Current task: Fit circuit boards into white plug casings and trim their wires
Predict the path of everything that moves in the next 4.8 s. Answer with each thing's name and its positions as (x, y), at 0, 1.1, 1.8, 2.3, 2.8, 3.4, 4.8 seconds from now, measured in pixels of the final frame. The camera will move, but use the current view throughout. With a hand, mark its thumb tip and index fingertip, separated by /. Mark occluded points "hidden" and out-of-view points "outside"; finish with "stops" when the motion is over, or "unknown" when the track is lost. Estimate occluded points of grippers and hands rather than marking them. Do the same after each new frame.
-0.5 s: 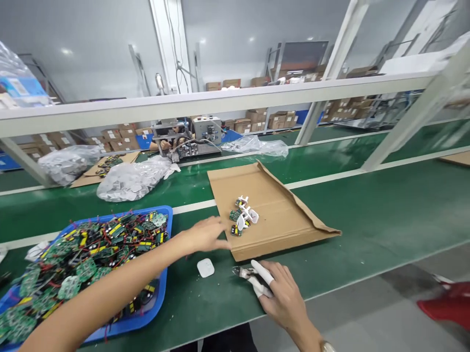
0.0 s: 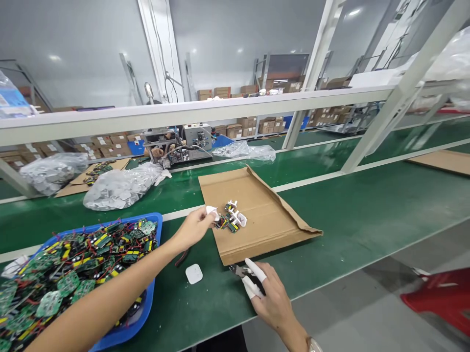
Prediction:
metal wire cutters: (246, 273) (191, 292) (191, 300) (191, 300) (192, 321) (234, 272) (236, 273)
white plug casing with wired circuit board: (214, 215) (178, 301) (170, 298) (171, 300) (174, 303) (186, 247) hidden
left hand: (216, 211)/(218, 219) (173, 302)/(169, 303) (164, 306)/(171, 324) (165, 310)/(176, 326) (162, 313)/(168, 341) (188, 263)/(189, 275) (224, 229)/(228, 217)
right hand: (252, 277)/(247, 259) (185, 302)/(181, 293) (200, 299)/(194, 295) (204, 301)/(204, 313) (194, 323)/(183, 322) (248, 279)/(238, 262) (250, 281)/(241, 265)

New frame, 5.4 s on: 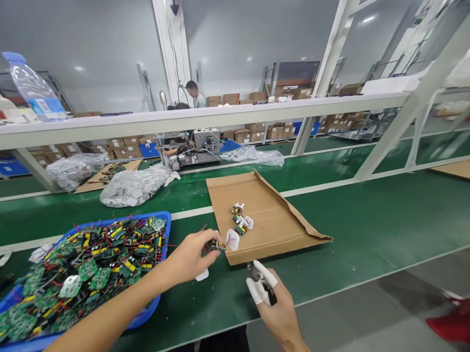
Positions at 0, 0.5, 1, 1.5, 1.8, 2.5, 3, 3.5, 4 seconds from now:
metal wire cutters: (258, 277) (229, 278) (184, 300) (187, 296) (186, 291) (196, 291) (197, 296) (205, 289) (194, 294)
white plug casing with wired circuit board: (228, 242) (205, 283) (178, 293) (166, 303) (165, 298) (173, 291) (169, 292) (162, 286) (170, 290)
left hand: (218, 249)/(222, 244) (189, 308)/(204, 305) (181, 303)/(177, 320) (170, 305)/(171, 331) (169, 290)/(182, 309) (176, 291)/(182, 316) (169, 297)/(176, 321) (162, 284)/(171, 306) (172, 295)/(179, 315)
right hand: (252, 279)/(253, 260) (215, 283)/(216, 273) (192, 297)/(180, 285) (177, 301)/(175, 291) (193, 295)/(185, 285) (212, 295)/(211, 309) (217, 303)/(210, 311) (213, 298)/(204, 293) (204, 296)/(204, 308)

